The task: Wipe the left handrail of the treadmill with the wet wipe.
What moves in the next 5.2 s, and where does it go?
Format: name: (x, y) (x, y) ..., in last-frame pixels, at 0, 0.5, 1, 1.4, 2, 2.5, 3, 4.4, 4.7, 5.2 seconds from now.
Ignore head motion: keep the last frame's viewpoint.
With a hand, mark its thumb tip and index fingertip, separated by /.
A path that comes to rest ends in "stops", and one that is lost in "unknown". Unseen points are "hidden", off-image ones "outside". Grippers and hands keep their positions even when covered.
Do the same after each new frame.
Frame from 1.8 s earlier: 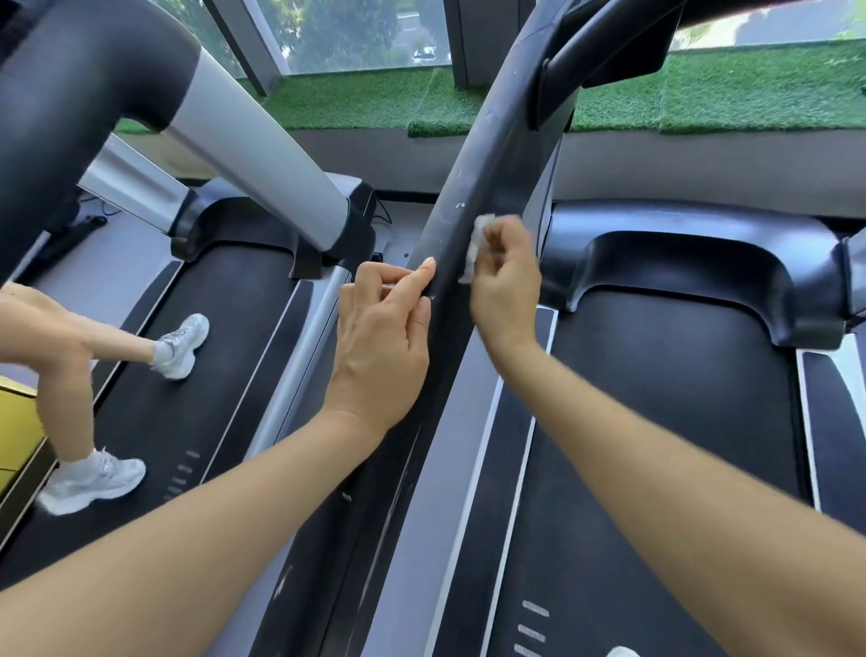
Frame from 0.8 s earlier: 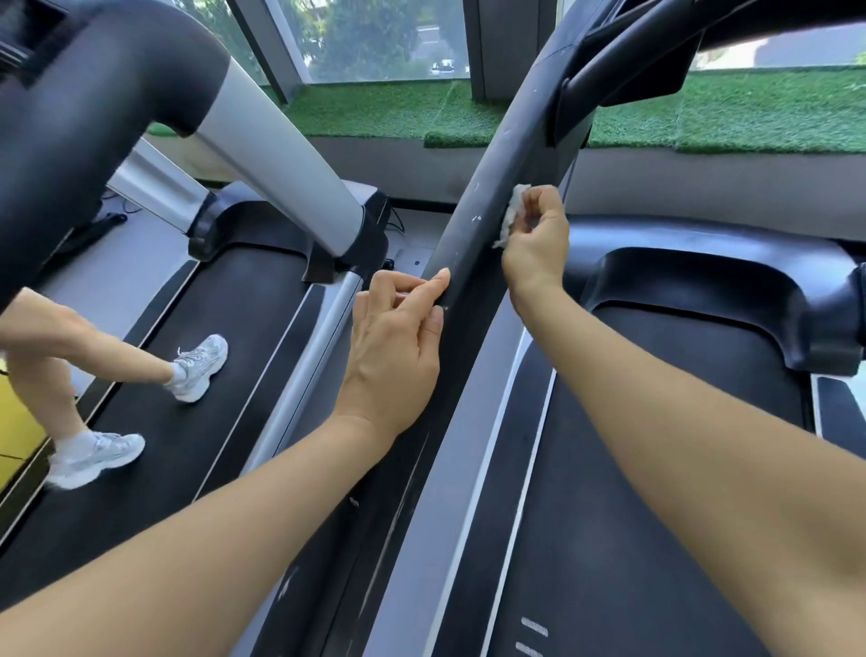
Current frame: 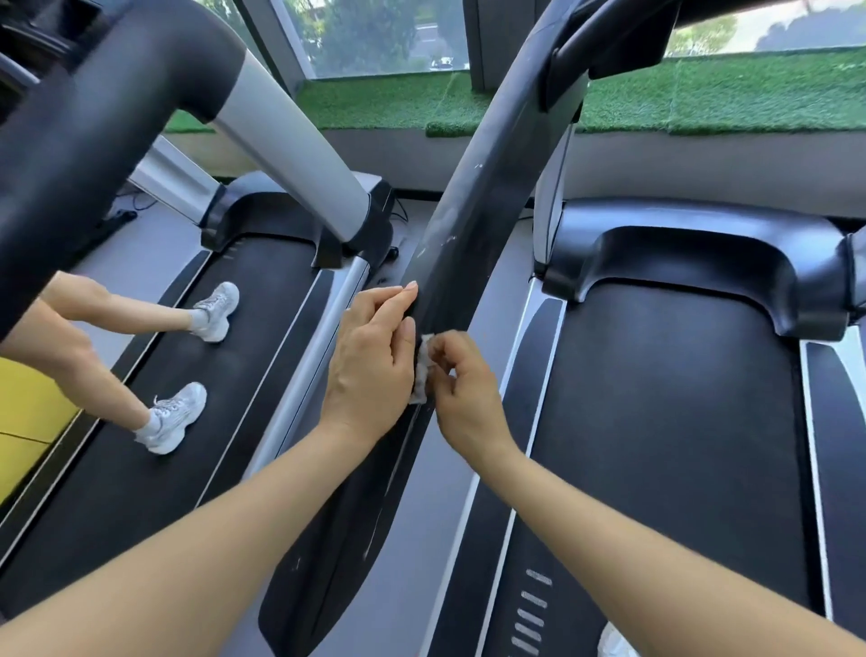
white wet wipe: (421, 368) (428, 315) (425, 344) (459, 287) (477, 273) (484, 273) (481, 285) (408, 478) (445, 373) (434, 385)
left hand: (404, 316)/(412, 280) (407, 316)/(415, 280) (408, 318)/(413, 281) (405, 316)/(412, 280) (406, 317)/(412, 280) (406, 317)/(412, 280) (405, 317)/(413, 281) (362, 423)/(358, 375) stops
right hand: (435, 361)/(426, 362) (437, 313)/(429, 313) (433, 338)/(425, 340) (467, 282)/(455, 285) (481, 261)/(473, 278) (495, 273)/(484, 277) (495, 287)/(483, 290) (424, 482)/(411, 485) (463, 388)/(447, 377) (451, 393)/(438, 392)

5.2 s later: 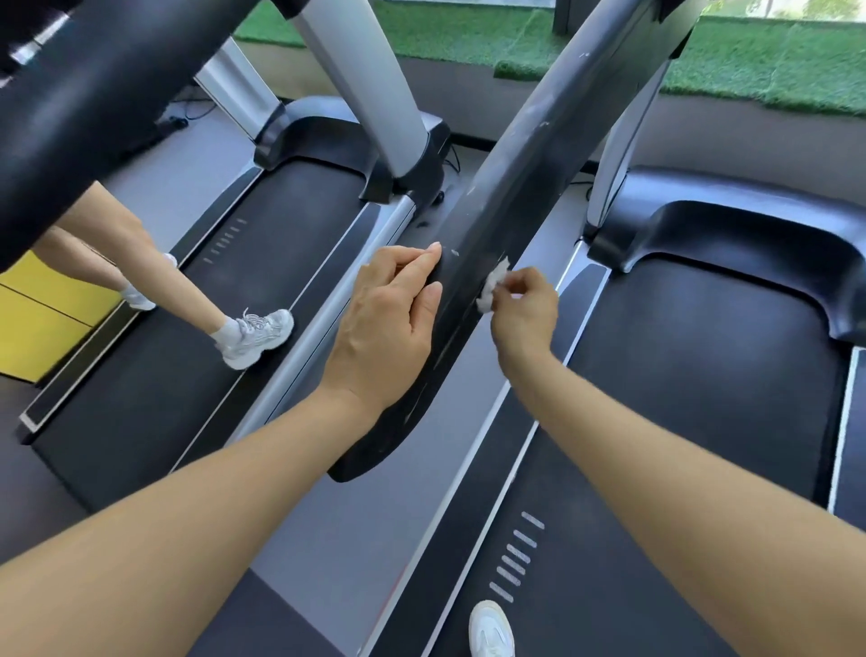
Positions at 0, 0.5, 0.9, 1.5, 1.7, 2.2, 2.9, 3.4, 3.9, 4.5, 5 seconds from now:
white wet wipe: (492, 283) (483, 286) (462, 308) (466, 306) (511, 257) (504, 262) (500, 271) (495, 281) (482, 310) (443, 358) (440, 371)
right hand: (507, 295)/(497, 288) (500, 294)/(486, 292) (476, 311)/(465, 315) (476, 316)/(466, 314) (522, 263)/(512, 259) (518, 272)/(508, 264) (513, 283)/(499, 274) (510, 281)/(499, 282) (501, 316)/(488, 309) (467, 360)/(451, 367) (469, 370)/(449, 380)

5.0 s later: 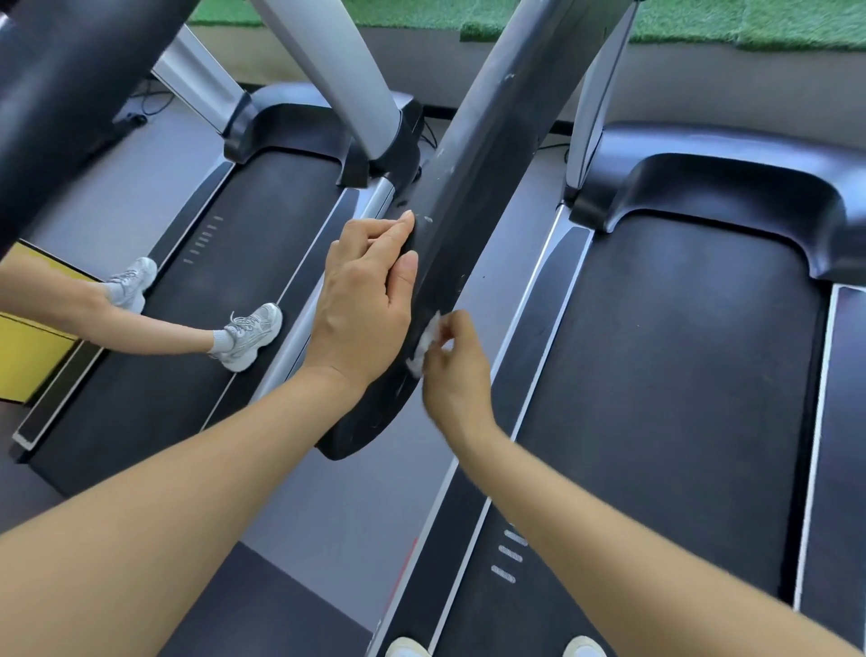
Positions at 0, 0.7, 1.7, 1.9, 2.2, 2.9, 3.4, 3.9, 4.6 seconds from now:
white wet wipe: (425, 343) (467, 249) (443, 292) (399, 360) (449, 302) (398, 383) (387, 409) (393, 398) (428, 355)
left hand: (405, 249)/(404, 209) (403, 248)/(405, 209) (359, 323)/(366, 283) (361, 324)/(366, 280) (360, 324)/(365, 282) (357, 323)/(364, 280) (359, 323)/(363, 281) stops
right hand: (454, 340)/(435, 351) (478, 235)/(471, 242) (470, 287)/(451, 303) (414, 350)/(408, 362) (466, 307)/(451, 304) (414, 361)/(408, 388) (403, 404)/(392, 420) (409, 395)/(395, 404) (428, 364)/(424, 358)

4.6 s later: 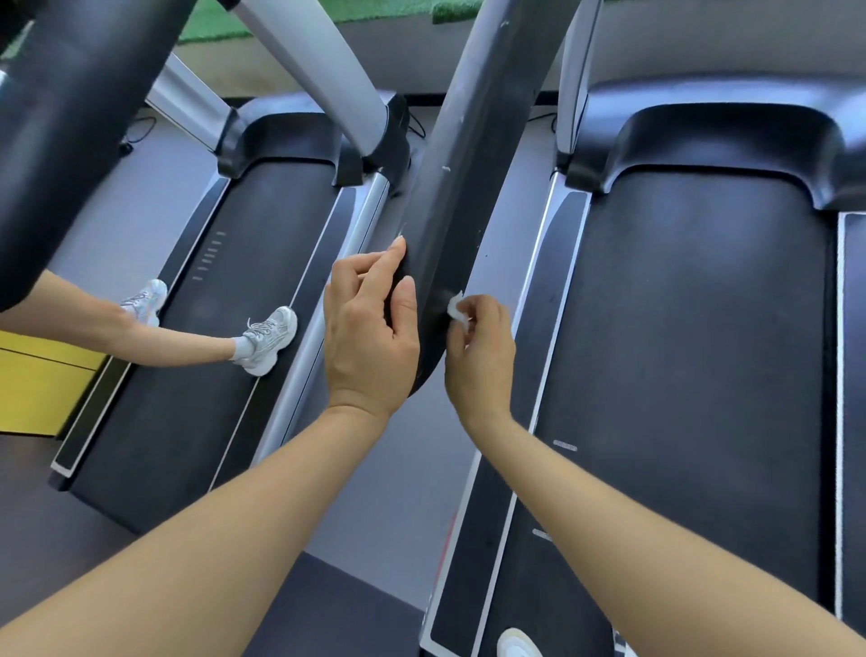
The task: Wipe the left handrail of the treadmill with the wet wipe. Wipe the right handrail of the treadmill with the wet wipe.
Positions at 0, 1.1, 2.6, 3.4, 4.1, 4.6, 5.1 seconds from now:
white wet wipe: (457, 309) (444, 330) (465, 270) (411, 391) outside outside outside
left hand: (400, 275)/(395, 236) (401, 274)/(397, 235) (386, 307)/(394, 260) (373, 306)/(390, 280) outside outside outside
right hand: (459, 318)/(454, 313) (448, 329)/(444, 328) (465, 269)/(462, 265) (416, 409)/(406, 392) outside outside outside

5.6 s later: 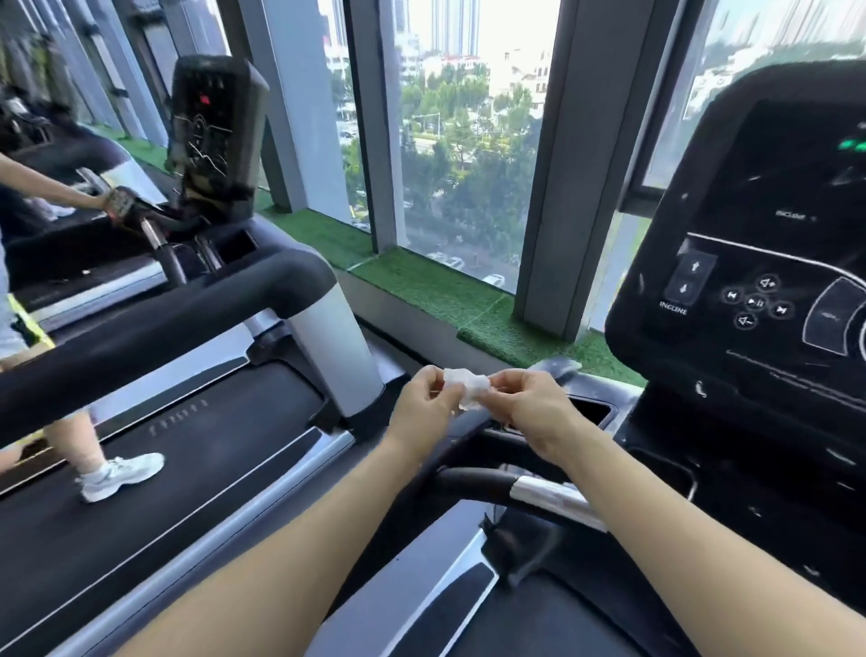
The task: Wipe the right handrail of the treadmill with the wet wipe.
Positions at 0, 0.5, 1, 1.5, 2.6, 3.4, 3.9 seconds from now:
white wet wipe: (467, 386) (485, 394) (503, 390) (514, 394) (526, 408) (503, 363) (525, 379)
left hand: (460, 384)/(460, 389) (469, 384)/(463, 397) (519, 401)/(516, 404) (505, 390)/(509, 401) (507, 386)/(520, 391) (500, 352)/(500, 354) (523, 398)/(535, 383)
right hand: (469, 394)/(476, 392) (496, 385)/(506, 397) (508, 391)/(514, 402) (524, 386)/(526, 389) (519, 397)/(522, 389) (511, 358)/(507, 356) (571, 381)/(561, 381)

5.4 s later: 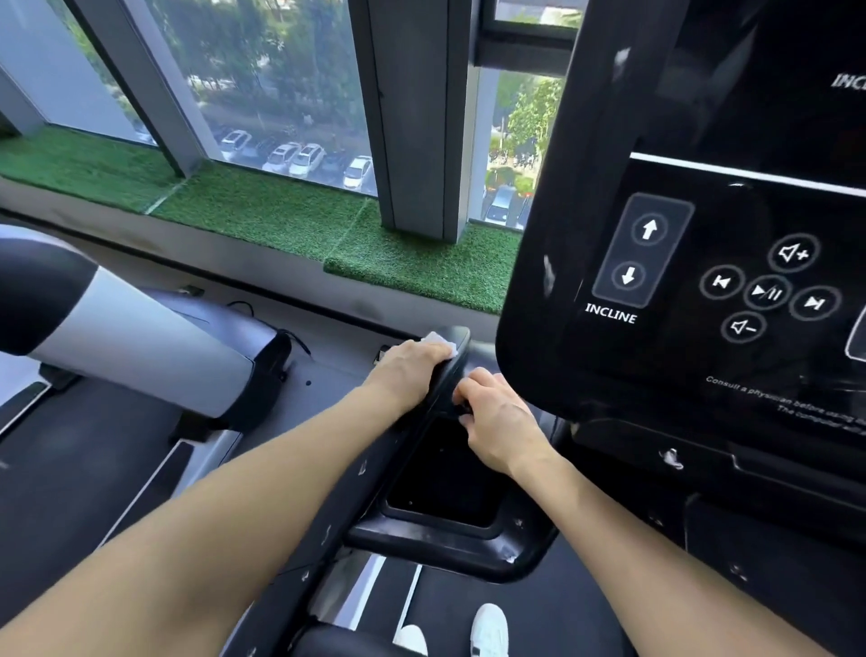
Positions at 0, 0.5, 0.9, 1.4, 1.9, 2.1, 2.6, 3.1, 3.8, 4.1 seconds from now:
white wet wipe: (437, 343) (423, 373) (368, 445) (354, 472) (326, 508) (359, 459) (354, 469) (309, 544) (302, 542) (278, 597)
left hand: (441, 360)/(455, 354) (419, 383)/(440, 371) (369, 499)/(394, 462) (341, 506)/(370, 490) (321, 536)/(353, 515) (347, 482)/(382, 465) (345, 497)/(374, 481) (285, 583)/(333, 561) (290, 570)/(325, 550) (262, 642)/(305, 607)
right hand: (460, 414)/(451, 399) (462, 412)/(455, 400) (467, 412)/(455, 400) (466, 432)/(449, 411) (441, 434)/(424, 410) (425, 454)/(417, 432) (422, 496)/(419, 495) (400, 513)/(402, 500) (399, 520)/(400, 508) (404, 521)/(400, 500)

